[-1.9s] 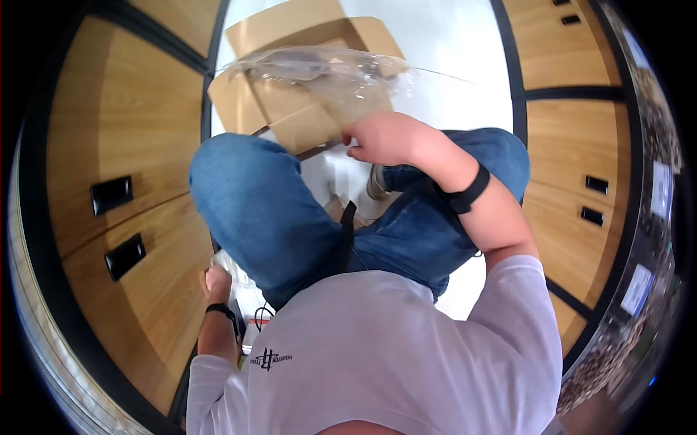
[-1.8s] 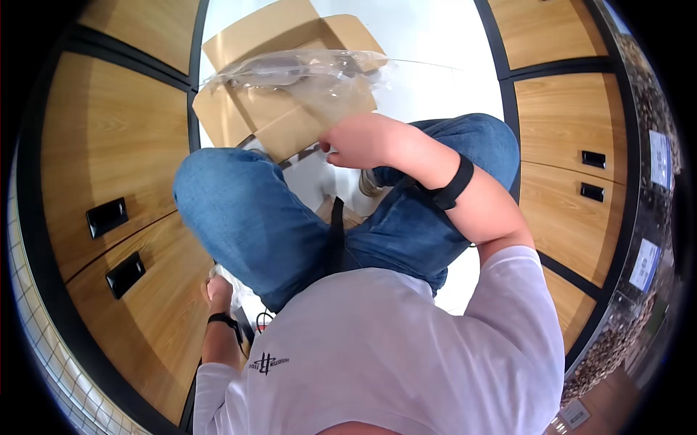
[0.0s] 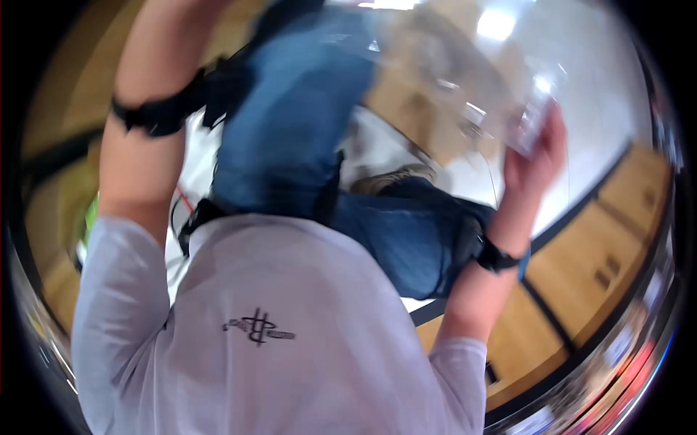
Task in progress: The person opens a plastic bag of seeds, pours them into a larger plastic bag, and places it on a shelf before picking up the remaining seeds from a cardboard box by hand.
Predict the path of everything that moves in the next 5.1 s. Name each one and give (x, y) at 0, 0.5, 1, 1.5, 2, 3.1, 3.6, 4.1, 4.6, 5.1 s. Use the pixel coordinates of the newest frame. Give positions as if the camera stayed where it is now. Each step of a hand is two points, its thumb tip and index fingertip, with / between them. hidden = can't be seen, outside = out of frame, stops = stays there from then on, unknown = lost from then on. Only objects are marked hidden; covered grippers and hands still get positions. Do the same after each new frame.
small clear plastic bag: hidden (396, 66) (382, 60) (509, 38) (464, 109) (411, 124) (417, 122) (431, 65) (424, 51) (398, 72)

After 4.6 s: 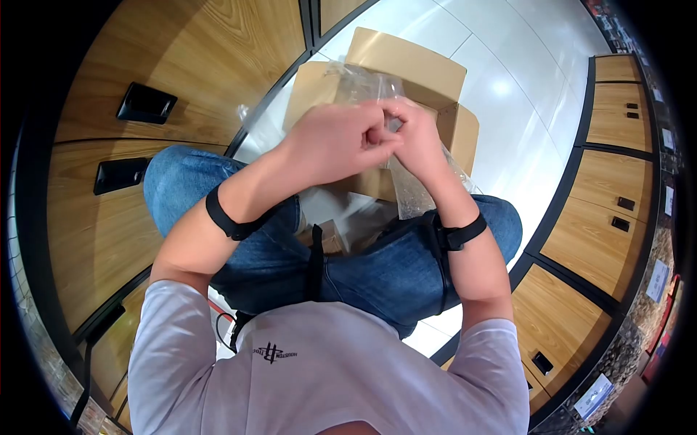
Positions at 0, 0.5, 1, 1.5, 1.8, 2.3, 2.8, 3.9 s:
small clear plastic bag: (348, 114) (335, 145) (353, 171) (351, 185) (361, 197) (339, 214) (359, 170) (237, 341)
large clear plastic bag of reddish seeds: (397, 136) (397, 136) (397, 136) (397, 136) (397, 136) (397, 136) (397, 136) (419, 141)
left hand: (384, 147)/(370, 139) (362, 176)/(399, 77) (373, 181)/(392, 94) (389, 148)/(406, 130) (397, 145)/(424, 165) (408, 192)/(422, 179) (402, 111)/(418, 126) (80, 276)/(191, 107)
right hand: (372, 127)/(368, 104) (368, 159)/(378, 89) (381, 141)/(390, 106) (412, 164)/(396, 147) (412, 173)/(397, 148) (407, 204)/(394, 188) (463, 203)/(453, 213) (455, 162)/(467, 137)

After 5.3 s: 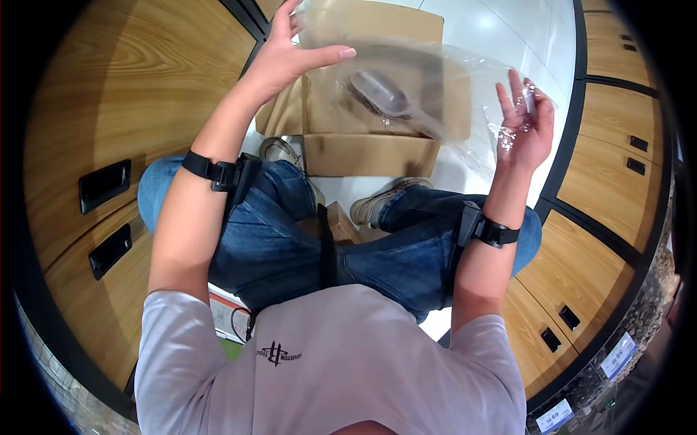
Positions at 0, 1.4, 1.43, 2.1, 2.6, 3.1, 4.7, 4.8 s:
large clear plastic bag of reddish seeds: (425, 98) hidden hidden (582, 343) (548, 157) (519, 105) (646, 338) (646, 325)
translucent plastic scoop: (390, 98) (402, 68) (400, 64) (337, 44) (340, 42) (321, 34) (415, 55) (424, 62)
left hand: (340, 43)/outside (326, 34)/(390, 52) (320, 30)/(389, 46) (273, 6)/outside (279, 12)/(320, 3) (268, 9)/outside (299, 32)/(354, 31) (317, 42)/(363, 48)

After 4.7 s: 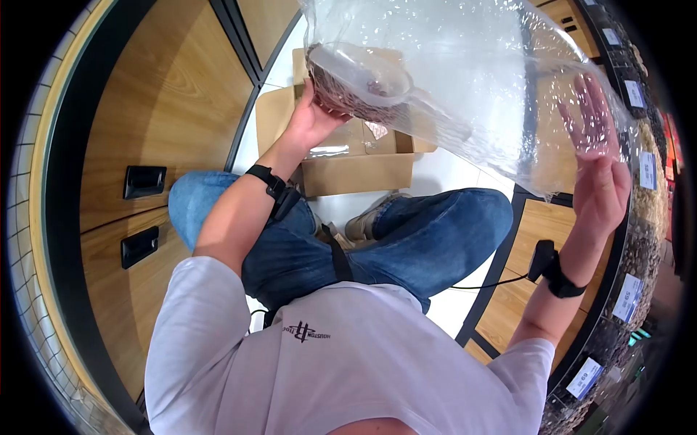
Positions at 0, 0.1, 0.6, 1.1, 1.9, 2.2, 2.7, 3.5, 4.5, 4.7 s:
large clear plastic bag of reddish seeds: (452, 87) (464, 93) (505, 133) (519, 113) (501, 209) (493, 182) (520, 156) (490, 99) (481, 68) (492, 75)
translucent plastic scoop: (381, 84) (392, 89) (439, 143) (429, 151) (462, 204) (487, 170) (568, 177) (674, 252) (628, 378) (620, 376)
left hand: (301, 73)/(336, 72) (313, 81)/(343, 84) (353, 148)/(382, 133) (313, 122)/(349, 125) (400, 178)/(417, 181) (380, 161)/(406, 162) (368, 143)/(417, 139) (370, 115)/(409, 103) (388, 148)/(419, 130) (387, 150)/(421, 136)
right hand: (606, 160)/(583, 142) (618, 158)/(594, 144) (657, 158)/(642, 113) unknown

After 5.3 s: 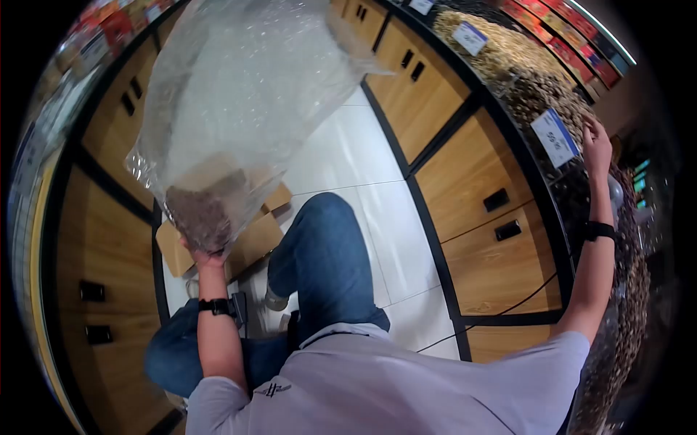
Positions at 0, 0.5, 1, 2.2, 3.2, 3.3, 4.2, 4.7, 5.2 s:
small clear plastic bag: (206, 232) (206, 232) (206, 232) (206, 232) (195, 232) (198, 235) (223, 217) stops
large clear plastic bag of reddish seeds: (240, 120) (124, 181) (116, 207) (152, 212) (185, 206) (186, 203) (191, 206) (194, 204) (196, 200)
left hand: (179, 237)/(196, 204) (93, 294)/(100, 249) (103, 309)/(101, 269) (158, 263)/(152, 248) (167, 250)/(165, 237) stops
right hand: (584, 122)/(583, 112) (252, 134)/(219, 96) (213, 131)/(206, 139) (193, 128)/(188, 119) (203, 220)/(201, 215) (206, 224)/(205, 221) (233, 203)/(228, 198) (231, 196)/(232, 195) (232, 196)/(235, 195)

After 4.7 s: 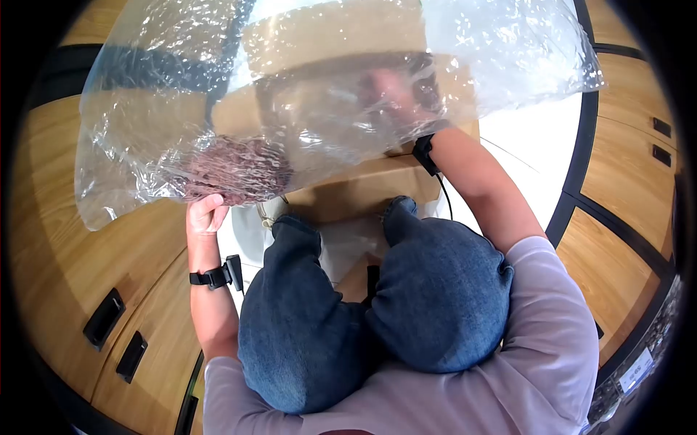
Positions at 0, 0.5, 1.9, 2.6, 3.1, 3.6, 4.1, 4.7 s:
small clear plastic bag: (338, 120) (341, 115) (426, 123) (393, 140) (400, 142) (401, 138) (400, 149) (399, 159)
large clear plastic bag of reddish seeds: (300, 98) (306, 94) (305, 104) (284, 126) (298, 121) (324, 121) (326, 128) (332, 148)
left hand: (217, 197)/(214, 158) (222, 196)/(218, 155) (222, 193)/(216, 160) (233, 188)/(229, 165) (209, 178)/(195, 177) (284, 79)/(269, 28) (250, 105)/(253, 77) (204, 191)/(210, 143)
right hand: (370, 86)/(372, 84) (371, 83)/(376, 83) (453, 126)/(445, 116) (414, 132)/(415, 127) (419, 134)/(417, 115) (420, 141)/(423, 125) (424, 152)/(428, 153) (426, 163)/(427, 158)

